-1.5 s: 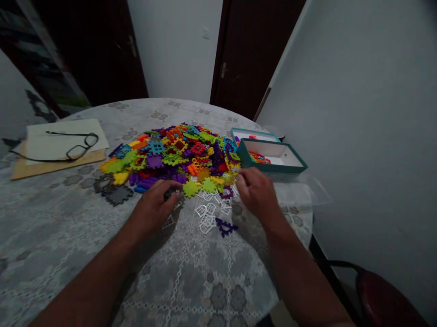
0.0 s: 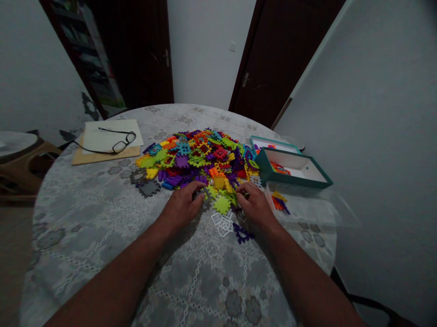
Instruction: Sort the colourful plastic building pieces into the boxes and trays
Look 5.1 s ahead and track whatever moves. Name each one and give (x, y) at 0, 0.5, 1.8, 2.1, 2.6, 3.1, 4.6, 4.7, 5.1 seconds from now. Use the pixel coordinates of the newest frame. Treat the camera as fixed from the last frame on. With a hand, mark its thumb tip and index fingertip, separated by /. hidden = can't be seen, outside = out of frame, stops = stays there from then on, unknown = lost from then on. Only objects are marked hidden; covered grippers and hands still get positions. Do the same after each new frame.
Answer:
stack of grey, lime and yellow square pieces: (201, 194) (201, 195) (206, 190) (207, 191) (204, 191) (216, 198) stops
left hand: (204, 195)/(208, 189) (204, 194)/(207, 188) (211, 192)/(209, 182) (211, 193)/(209, 183) (210, 192)/(208, 183) (219, 201)/(216, 190) (222, 197)/(220, 189) (221, 196)/(219, 187) (215, 197)/(215, 184)
right hand: (239, 195)/(236, 195) (240, 189)/(239, 183) (230, 195)/(231, 188) (235, 191)/(232, 191) (238, 190)/(240, 197) (222, 202)/(226, 208) unknown

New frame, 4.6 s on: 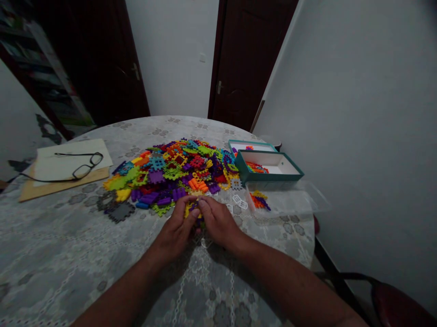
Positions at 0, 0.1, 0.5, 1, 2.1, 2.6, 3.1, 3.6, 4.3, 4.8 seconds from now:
lime green triangular piece: hidden hidden hidden hidden hidden hidden (202, 207) (256, 186) (270, 199) (270, 199)
stack of grey, lime and yellow square pieces: (193, 209) (193, 208) (196, 207) (263, 157) (248, 164) (248, 164) (248, 164) hidden hidden hidden
left hand: (199, 208)/(198, 200) (198, 208)/(197, 198) (193, 210)/(192, 196) (174, 199)/(174, 198) (186, 217)/(188, 201) (186, 214)/(185, 207) (186, 211)/(187, 204) (185, 212)/(187, 206) (182, 209)/(185, 197) (184, 207)/(183, 196)

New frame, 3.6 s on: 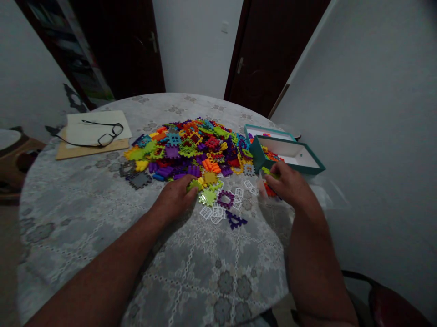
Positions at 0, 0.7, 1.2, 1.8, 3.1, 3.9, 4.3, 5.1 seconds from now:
purple triangular piece: (235, 220) (232, 216) (229, 219) (273, 179) stops
lime green triangular piece: (270, 173) (283, 188) stops
lime green square piece: (208, 196) (208, 196) (208, 196) (208, 196) (209, 194) (212, 199) (209, 195) (194, 180)
lime green square piece: (196, 185) (196, 184) (196, 184) (198, 184) (197, 177) (195, 184) hidden hidden
purple square frame piece: (225, 199) (225, 199) (225, 199) (225, 199) (200, 187) hidden hidden hidden
left hand: (197, 188)/(198, 183) (194, 185)/(197, 174) (196, 183)/(196, 173) (196, 183)/(198, 179) (199, 181)/(200, 175) (198, 178)/(199, 175) (204, 183)/(207, 180) (191, 177)/(192, 168)
right hand: (267, 176)/(269, 175) (235, 223)/(236, 214) (229, 227)/(230, 219) (270, 179)/(267, 175) (209, 202)/(205, 189) (217, 207)/(215, 197) (216, 205)/(213, 195) (217, 191)/(218, 190)

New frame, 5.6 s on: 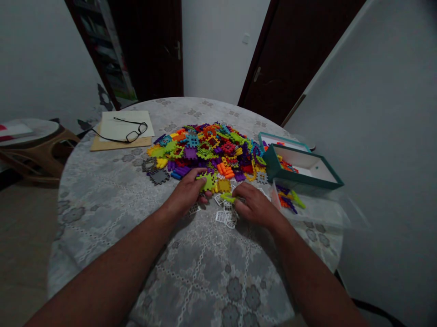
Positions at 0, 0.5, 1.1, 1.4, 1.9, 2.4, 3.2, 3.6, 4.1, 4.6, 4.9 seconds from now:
mustard yellow square piece: (223, 185) (223, 185) (223, 185) (223, 185) (219, 185) (215, 186) (219, 192) (280, 162) (293, 154) (283, 157) (283, 157)
lime green square frame piece: (228, 197) (224, 197) (206, 178) (206, 180) (209, 187) (214, 188) (221, 188) (282, 157) hidden hidden hidden
right hand: (236, 201)/(234, 201) (233, 188)/(232, 194) (230, 189)/(227, 183) (224, 192)/(224, 184) (234, 185)/(231, 185) (217, 198)/(215, 185) (219, 196)/(219, 183) (282, 164)/(281, 155) (297, 156)/(300, 149) (260, 176)/(254, 177) (241, 179)/(238, 173)

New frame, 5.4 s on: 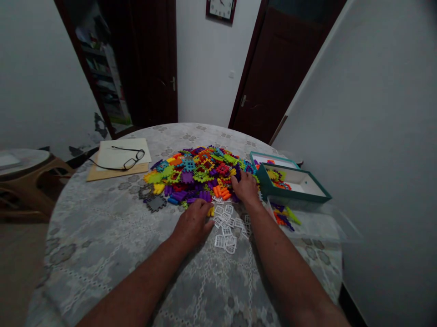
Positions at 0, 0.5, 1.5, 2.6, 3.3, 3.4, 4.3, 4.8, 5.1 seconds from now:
yellow square piece: hidden hidden (234, 210) (239, 211) (238, 207) (240, 201) (217, 209) (217, 207) (215, 211)
yellow lattice square piece: hidden hidden hidden hidden hidden hidden (244, 205) (245, 192) (215, 207)
left hand: (210, 221)/(215, 206) (212, 220)/(215, 198) (209, 210)/(209, 202) (219, 208)/(215, 207) stops
right hand: (234, 178)/(241, 170) (236, 197)/(235, 187) (245, 192)/(243, 189) (237, 202)/(235, 205) (244, 205)/(238, 204) (246, 200)/(240, 196) (244, 210)/(242, 200) (245, 197)/(242, 197) (225, 216)/(214, 206)

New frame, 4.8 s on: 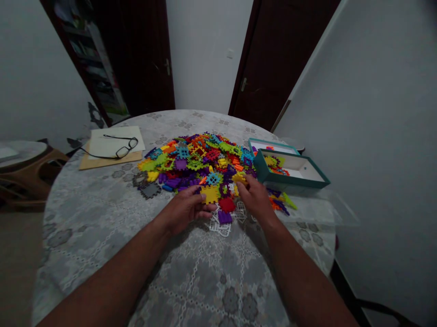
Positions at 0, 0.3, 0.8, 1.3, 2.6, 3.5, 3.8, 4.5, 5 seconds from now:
yellow lattice square piece: (240, 179) (208, 194) (204, 192) (204, 194) (209, 199) (209, 198) (210, 198) (210, 200) (221, 198)
yellow square frame piece: hidden (251, 194) (244, 192) (238, 190) (209, 196) (209, 194) (210, 194) (210, 198) (223, 197)
golden yellow openwork square piece: hidden hidden hidden hidden hidden (235, 188) (233, 186) (211, 196) (223, 195)
left hand: (209, 197)/(206, 190) (209, 196)/(208, 191) (207, 195)/(207, 188) (207, 195)/(206, 189) (212, 201)/(211, 194) (212, 200)/(210, 186) (213, 201)/(210, 186) (219, 205)/(216, 189) (220, 207)/(217, 185)
right hand: (239, 184)/(236, 184) (217, 202)/(207, 192) (237, 192)/(229, 180) (242, 192)/(240, 186) (236, 196)/(229, 192) (238, 188)/(236, 180) (233, 183)/(231, 180) (214, 197)/(212, 187) (225, 199)/(225, 191)

